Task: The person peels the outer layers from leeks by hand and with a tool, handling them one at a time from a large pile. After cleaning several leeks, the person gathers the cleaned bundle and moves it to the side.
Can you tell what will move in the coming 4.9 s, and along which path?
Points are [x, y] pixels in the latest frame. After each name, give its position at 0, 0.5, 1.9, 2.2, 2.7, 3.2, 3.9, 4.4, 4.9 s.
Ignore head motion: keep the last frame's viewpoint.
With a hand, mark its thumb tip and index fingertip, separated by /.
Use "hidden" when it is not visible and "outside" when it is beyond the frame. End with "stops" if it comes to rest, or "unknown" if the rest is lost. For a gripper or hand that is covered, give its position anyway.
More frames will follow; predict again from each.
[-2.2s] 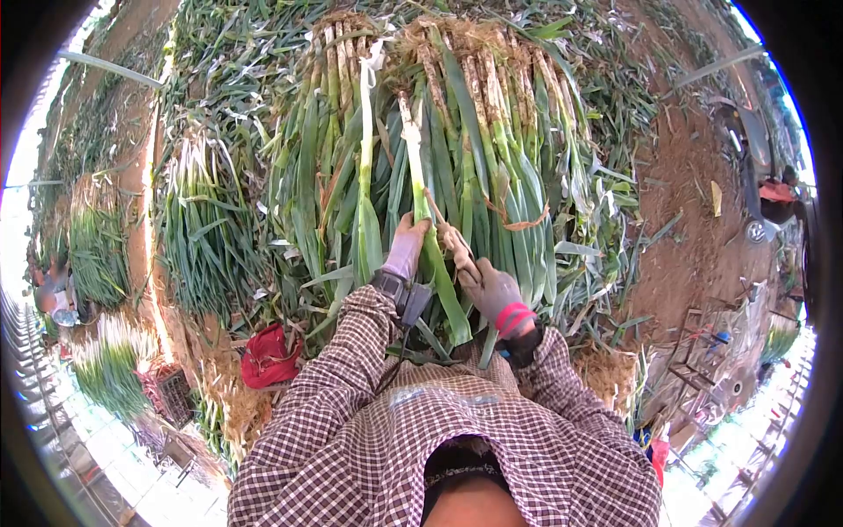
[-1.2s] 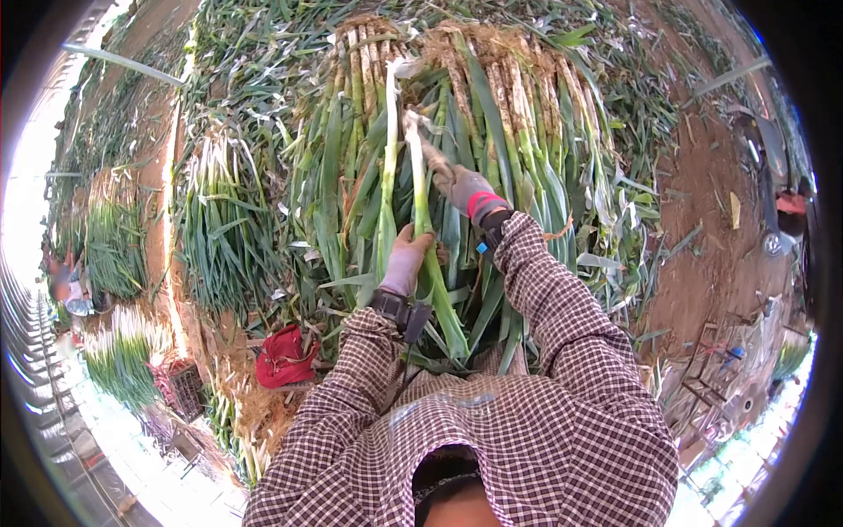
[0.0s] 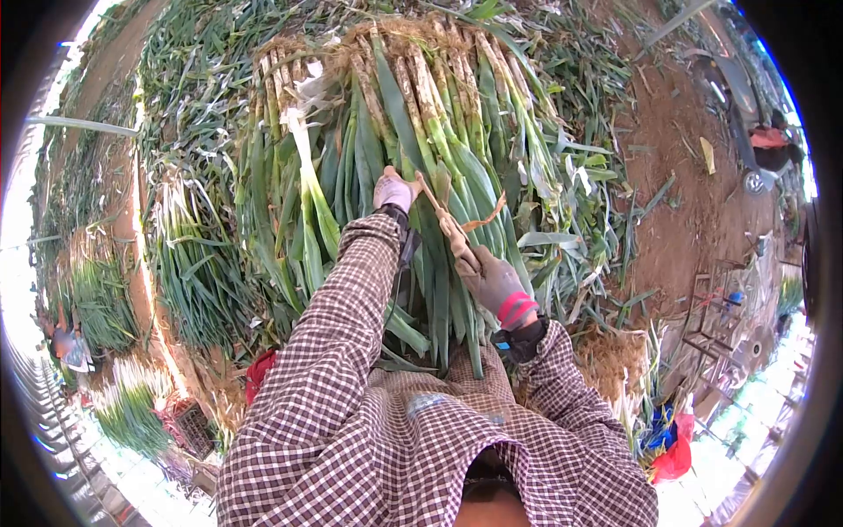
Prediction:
cloth-wrapped peeling tool: [453, 233] [461, 269] [434, 261] [417, 168] [441, 197] [475, 230] [447, 225] [448, 237] [422, 151]
leek: [398, 165] [420, 203] [395, 214] [390, 233] [315, 216] [336, 197] stops
leek: hidden hidden hidden hidden hidden [429, 170] [391, 201] [414, 210] [414, 204]
left hand: [419, 179]/[393, 175] [435, 223]/[412, 218] [406, 230]/[389, 208] [399, 250]/[385, 227] [329, 237]/[300, 215] [444, 174]/[418, 176] [417, 215]/[408, 208] [429, 221]/[413, 212] [422, 222]/[412, 211]
right hand: [460, 263]/[472, 260] [470, 309]/[490, 304] [439, 299]/[457, 295] [419, 190]/[439, 187] [443, 221]/[459, 219] [483, 264]/[497, 262] [449, 247]/[464, 246] [459, 262]/[475, 262] [421, 164]/[439, 169]

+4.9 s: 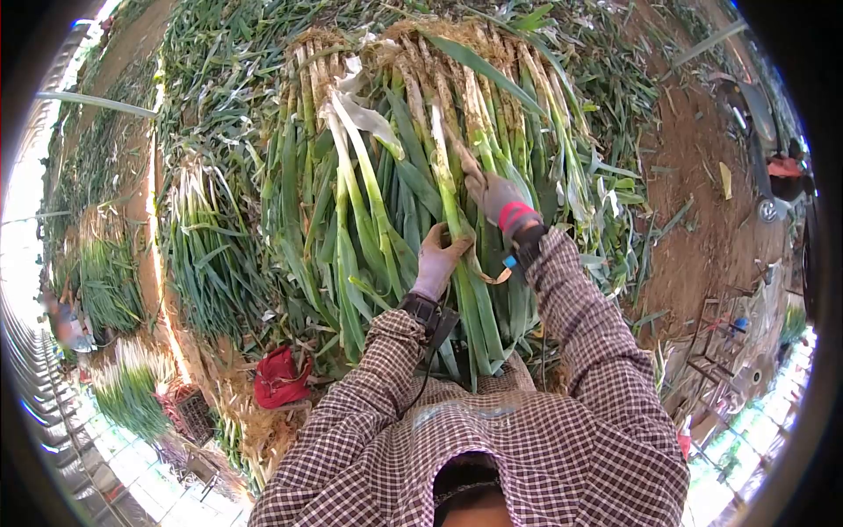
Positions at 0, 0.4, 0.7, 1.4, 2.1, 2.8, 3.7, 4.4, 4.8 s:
cloth-wrapped peeling tool: [469, 165] [484, 258] [471, 238] [546, 241] [522, 255] [505, 192] [478, 125] [557, 224] [564, 230]
leek: [452, 215] [436, 211] [447, 219] [352, 196] stops
leek: [487, 165] [487, 165] [487, 165] [484, 162] [483, 181] [473, 167] [432, 183] [362, 187] [362, 187]
left hand: [466, 237]/[455, 224] [447, 237]/[432, 215] [466, 254]/[457, 238] [503, 185]/[476, 166] [484, 203]/[480, 185] [474, 185]/[469, 175] [433, 199]/[432, 184] [521, 181]/[498, 174] [527, 185]/[493, 170]
right hand: [468, 179]/[484, 184] [497, 295]/[513, 290] [482, 265]/[497, 261] [547, 273]/[556, 272] [524, 283]/[538, 283] [506, 224]/[522, 223] [482, 146]/[495, 149] [560, 250]/[571, 248] [567, 256]/[575, 256]

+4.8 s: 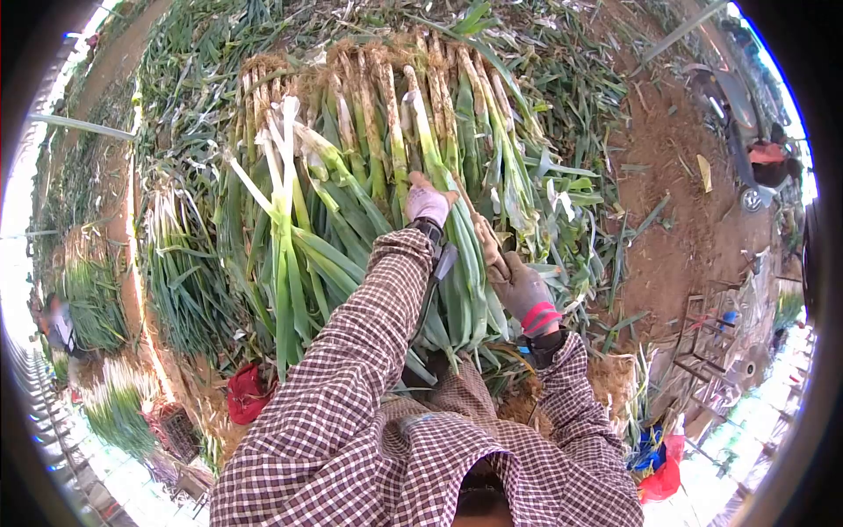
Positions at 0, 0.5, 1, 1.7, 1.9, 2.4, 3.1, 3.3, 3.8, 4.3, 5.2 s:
cloth-wrapped peeling tool: [487, 240] [465, 260] [431, 249] [396, 159] [402, 190] [398, 199] [433, 256] [435, 248] [420, 203] [362, 256] [324, 177]
leek: [436, 169] [420, 194] [405, 214] [397, 229] [400, 231] [380, 250] [299, 201] stops
leek: hidden hidden hidden hidden hidden hidden [393, 191] [399, 184] [379, 208] [338, 227] [329, 242]
left hand: [454, 195]/[420, 183] [442, 223]/[417, 204] [423, 236]/[405, 230] [405, 252]/[395, 243] [403, 252]/[401, 244] [365, 256]/[379, 260] [356, 226]/[344, 211] [419, 210]/[396, 191] [387, 218]/[384, 211] [352, 246]/[353, 239] [337, 264]/[336, 246]
right hand: [490, 268]/[503, 267] [474, 295]/[492, 294] [438, 278]/[459, 276] [399, 185]/[422, 187] [403, 210]/[428, 211] [396, 218]/[423, 219] [435, 286]/[456, 284] [438, 280]/[459, 278] [425, 232]/[445, 232] [374, 285]/[395, 279] [324, 194]/[350, 191]

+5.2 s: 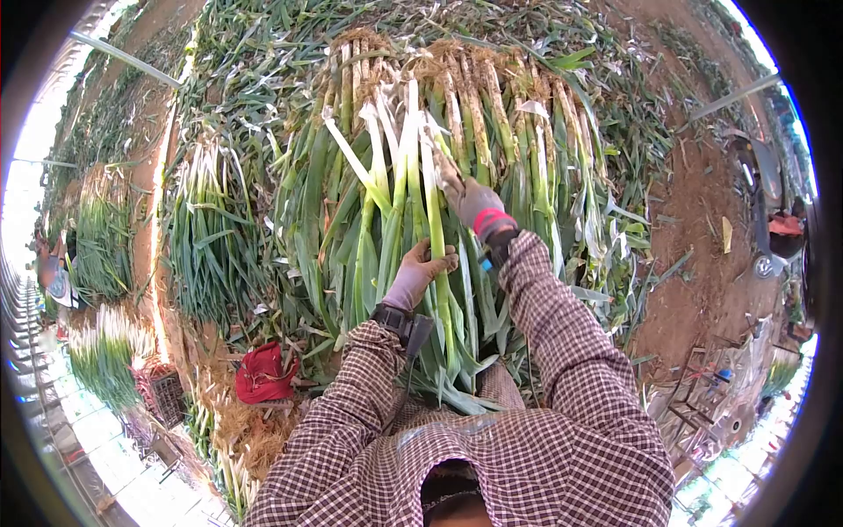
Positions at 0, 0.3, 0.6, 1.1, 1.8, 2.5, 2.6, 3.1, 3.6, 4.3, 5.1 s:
cloth-wrapped peeling tool: [445, 170] [455, 207] [444, 163] [541, 246] [513, 281] [494, 143] [506, 158] [612, 279] [601, 290] [593, 285] [520, 295]
leek: [436, 235] [432, 233] [425, 229] [420, 184] stops
leek: hidden hidden [486, 149] [491, 161] [488, 194] [479, 189] [479, 186] [478, 237] hidden hidden hidden
leek: hidden hidden hidden hidden hidden [516, 146] [516, 146] [516, 146] [519, 152] [517, 171] [485, 230]
left hand: [448, 259]/[442, 240] [438, 251]/[440, 239] [435, 254]/[436, 240] [491, 186]/[475, 171] [476, 229]/[473, 213] [485, 210]/[467, 200] [487, 210]/[468, 199] outside [530, 169]/[507, 154] [523, 188]/[508, 185] [490, 265]/[487, 251]
right hand: [446, 186]/[464, 190] [456, 224]/[474, 227] [449, 179]/[463, 184] [540, 272]/[550, 274] [514, 308]/[529, 308] [495, 156]/[507, 163] [506, 180]/[517, 182] [601, 303]/[600, 302] [593, 316]/[591, 317] [585, 308]/[586, 308] [523, 329]/[538, 329]

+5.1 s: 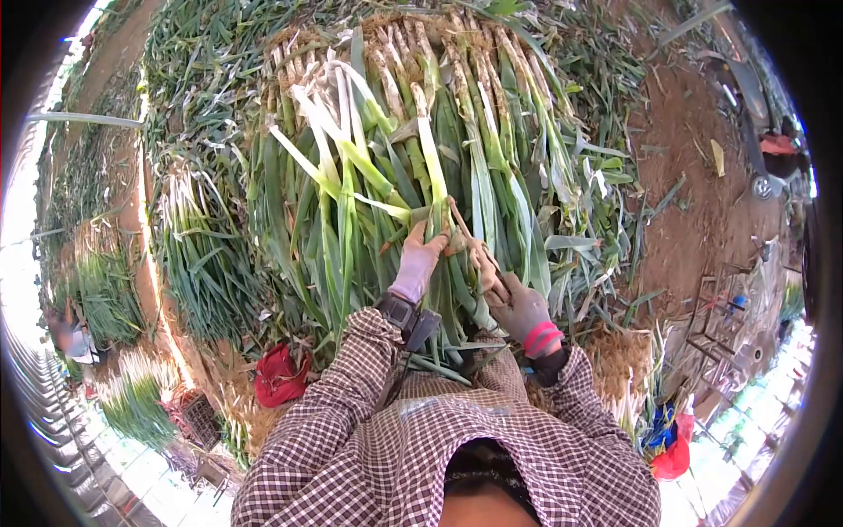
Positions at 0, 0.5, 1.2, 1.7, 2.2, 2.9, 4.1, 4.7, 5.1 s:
cloth-wrapped peeling tool: [479, 258] [446, 142] [501, 226] [553, 261] [504, 266] [452, 141] [484, 241] [480, 219] [449, 130]
leek: [439, 198] [438, 204] [349, 190] [342, 198] stops
leek: hidden hidden [480, 140] [474, 145] [456, 211] [446, 195] [445, 200] [445, 201] [445, 193]
left hand: [444, 233]/[441, 219] [444, 238]/[440, 225] [359, 226]/[328, 207] [479, 153]/[467, 143] [446, 215]/[451, 208] [440, 217]/[442, 206] [444, 219]/[439, 208] stops
right hand: [488, 293]/[506, 290] [450, 163]/[468, 164] [504, 262]/[511, 267] [552, 289]/[558, 288] [511, 295]/[524, 291] [456, 161]/[473, 164] [498, 271]/[515, 268] [489, 244]/[506, 245] [447, 142]/[462, 148]

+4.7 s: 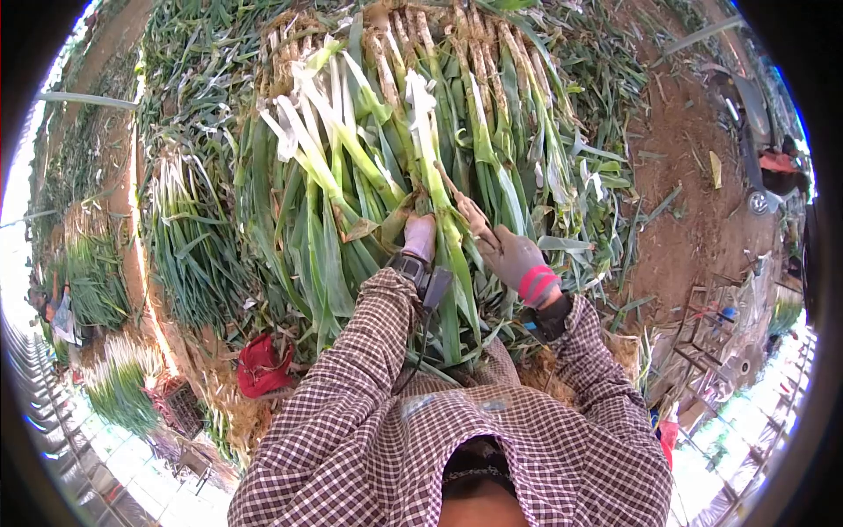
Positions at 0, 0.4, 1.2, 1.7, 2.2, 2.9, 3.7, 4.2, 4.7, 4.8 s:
cloth-wrapped peeling tool: [472, 215] [444, 121] [492, 274] [449, 285] [402, 174] [430, 176] [560, 276] [498, 252] [470, 254] [471, 246]
leek: [436, 195] [436, 186] [422, 183] [385, 208] [381, 215] [312, 190] [347, 194] stops
leek: hidden hidden hidden hidden hidden [508, 141] [499, 129] [435, 196] [422, 203] [421, 204]
left hand: [436, 208]/[436, 206] [437, 209]/[432, 203] [429, 199]/[422, 186] [384, 220]/[386, 213] [382, 250]/[389, 237] [337, 212]/[307, 202] [500, 155]/[470, 135] [446, 210]/[428, 181] [438, 214]/[413, 178] [432, 213]/[412, 180]
right hand: [479, 241]/[497, 243] [441, 133]/[456, 141] [501, 305]/[508, 308] [458, 320]/[474, 315] [402, 194]/[420, 198] [429, 197]/[444, 201] [556, 305]/[562, 304] [504, 290]/[516, 285] [473, 286]/[490, 285] [475, 280]/[492, 279]

